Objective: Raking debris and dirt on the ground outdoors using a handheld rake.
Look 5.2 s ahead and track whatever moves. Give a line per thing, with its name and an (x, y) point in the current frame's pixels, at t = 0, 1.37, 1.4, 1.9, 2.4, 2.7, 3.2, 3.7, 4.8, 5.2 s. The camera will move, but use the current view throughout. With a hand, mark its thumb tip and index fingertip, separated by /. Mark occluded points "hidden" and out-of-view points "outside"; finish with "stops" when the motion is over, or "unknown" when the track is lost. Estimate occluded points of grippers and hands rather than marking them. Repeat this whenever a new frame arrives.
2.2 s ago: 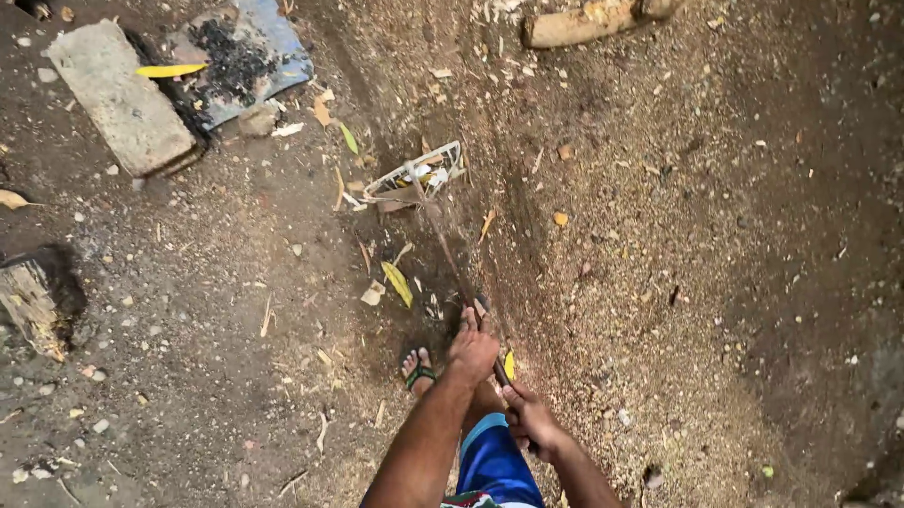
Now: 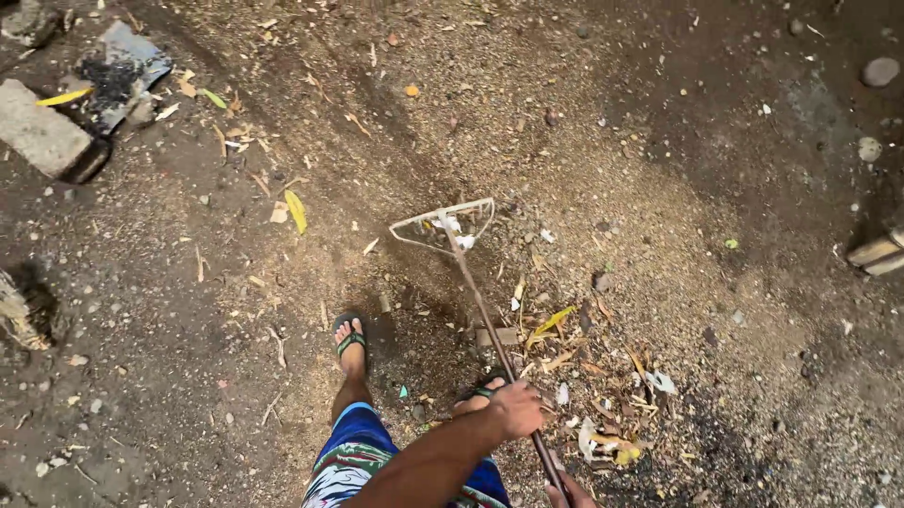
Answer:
long-handled rake with white head: (468, 278) (215, 154) (220, 160) (396, 298) (523, 393) (445, 311) (318, 174) (241, 39) outside outside
left hand: (499, 376)/(490, 385) (276, 238)/(278, 224) (281, 245)/(284, 231) (448, 364)/(446, 367) outside (489, 426)/(482, 428) (370, 259)/(366, 256) (325, 112)/(320, 118) outside outside
right hand: (547, 483)/(550, 469) (270, 244)/(275, 232) (276, 251)/(282, 239) (465, 394)/(462, 371) outside (508, 484)/(515, 466) (386, 294)/(396, 283) (330, 120)/(341, 113) outside outside

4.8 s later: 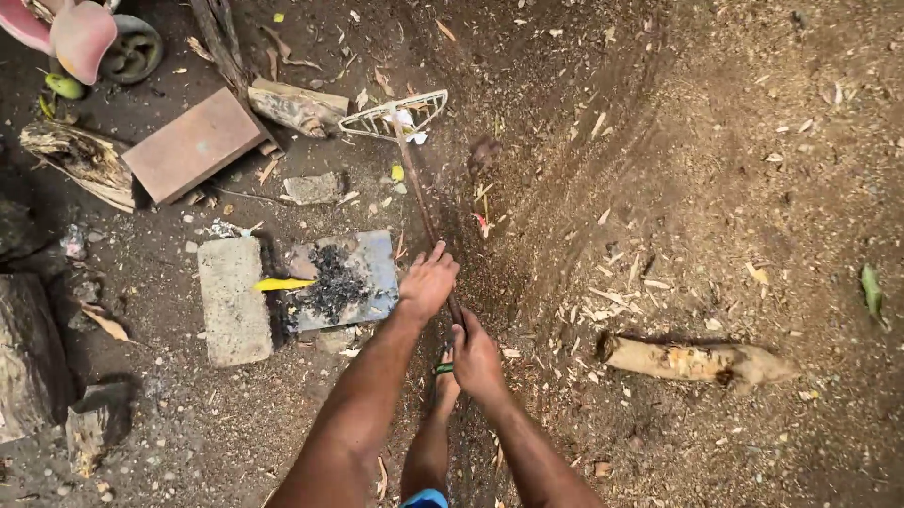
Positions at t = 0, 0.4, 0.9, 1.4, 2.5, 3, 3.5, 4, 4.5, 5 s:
long-handled rake with white head: (417, 189) (464, 245) (517, 253) (511, 166) (507, 469) outside outside outside outside outside
left hand: (449, 278)/(449, 271) (522, 340)/(516, 321) (536, 393)/(538, 381) (523, 271)/(521, 261) outside outside outside outside outside outside
right hand: (457, 325)/(463, 309) (545, 377)/(548, 368) (551, 468)/(559, 445) (532, 298)/(536, 282) outside outside outside outside outside outside

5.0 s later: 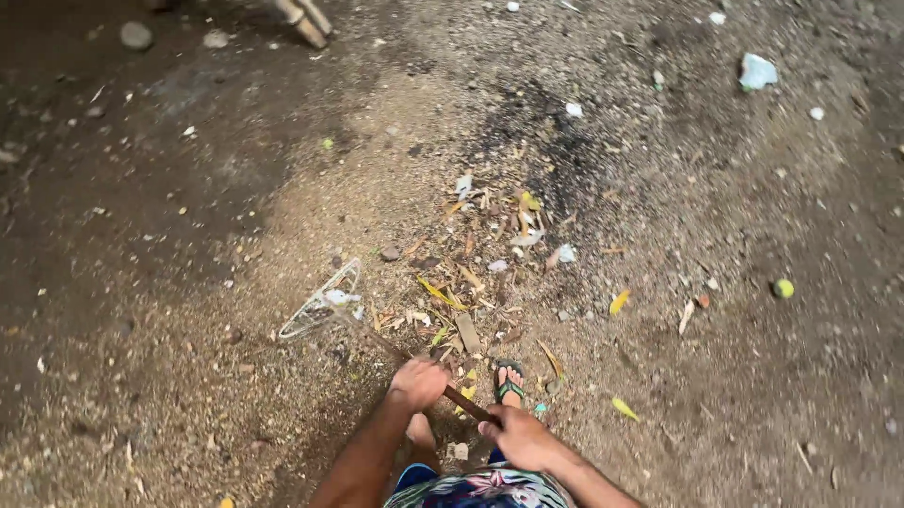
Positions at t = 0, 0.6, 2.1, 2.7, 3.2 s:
long-handled rake with white head: (374, 336) (641, 257) outside (866, 272) (747, 267)
round green fruit: (783, 288) (783, 288) (783, 288) (776, 293) (688, 308)
left hand: (436, 385)/(436, 386) (627, 348)/(616, 345) (861, 265)/(858, 280) (804, 259)/(799, 268) (688, 238)/(682, 245)
right hand: (482, 425)/(486, 420) (657, 406)/(642, 397) (844, 280)/(833, 283) (840, 262)/(826, 267) (702, 222)/(691, 233)

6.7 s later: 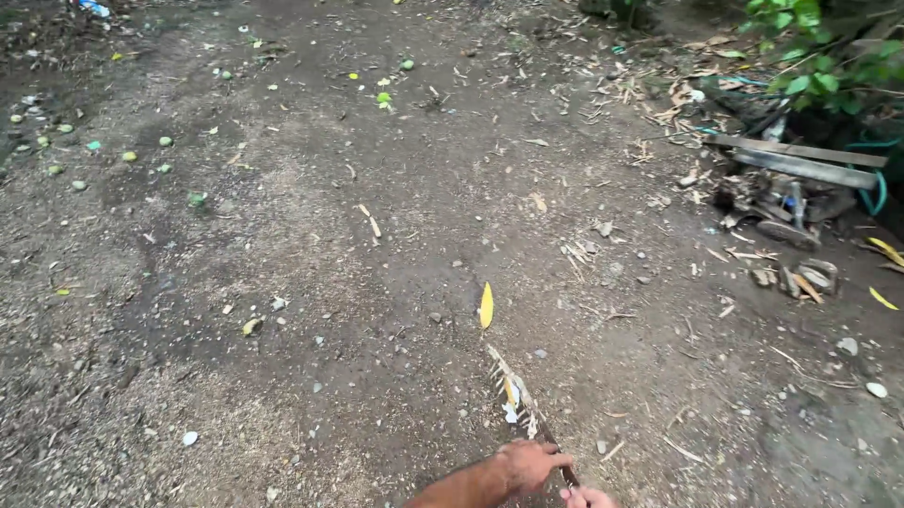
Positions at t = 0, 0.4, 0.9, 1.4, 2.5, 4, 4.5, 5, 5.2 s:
long-handled rake with white head: (530, 412) (498, 325) (496, 268) (452, 236) (437, 222) (318, 136) (301, 117) (285, 85) (285, 82)
long yellow leaf: (486, 305) (486, 305) (486, 305) (486, 305) (481, 299) (374, 222) (351, 205) (334, 179) (333, 173)
left hand: (544, 489)/(569, 468) (524, 371)/(535, 360) (486, 282)/(497, 279) (404, 229)/(418, 230) (386, 188)/(388, 189) (289, 129)/(300, 137) (281, 103)/(297, 107) (274, 71)/(284, 80) (274, 66)/(285, 74)

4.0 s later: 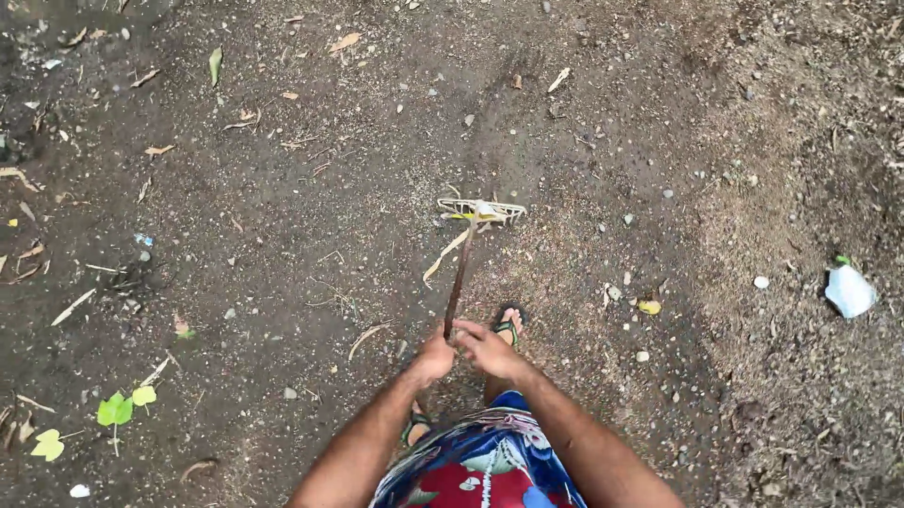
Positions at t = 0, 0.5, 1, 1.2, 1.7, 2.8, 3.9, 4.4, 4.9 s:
long-handled rake with white head: (463, 264) (402, 352) (339, 432) (312, 457) outside outside outside outside outside
long yellow leaf: (475, 217) (447, 275) (419, 318) (400, 335) (338, 387) (302, 444) outside outside outside
left hand: (456, 338)/(451, 322) (368, 432)/(363, 394) (287, 505)/(298, 473) outside/(264, 496) outside outside outside outside outside
right hand: (459, 342)/(453, 327) (398, 464)/(396, 443) outside outside outside outside outside outside outside

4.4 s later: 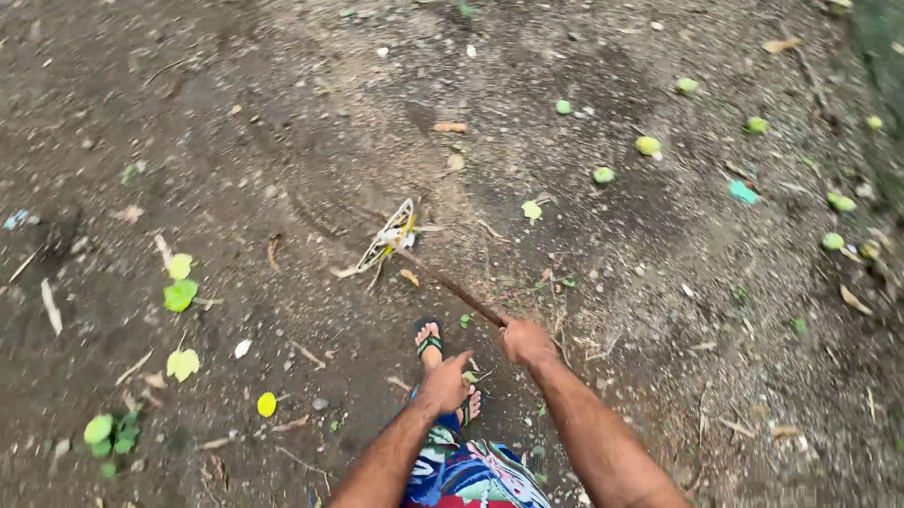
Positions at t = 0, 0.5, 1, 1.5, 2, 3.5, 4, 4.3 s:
long-handled rake with white head: (436, 277) (487, 281) (511, 292) (546, 338) (585, 414) outside outside outside
long yellow leaf: (400, 234) (478, 236) (497, 245) (521, 295) (560, 369) outside outside outside
left hand: (463, 379)/(468, 350) (516, 354)/(504, 298) (538, 350)/(534, 328) (602, 394)/(590, 376) (653, 484)/(636, 463) outside outside outside
right hand: (502, 327)/(498, 312) (535, 330)/(533, 325) (582, 353)/(575, 339) (644, 415)/(629, 392) outside/(671, 488) outside outside outside

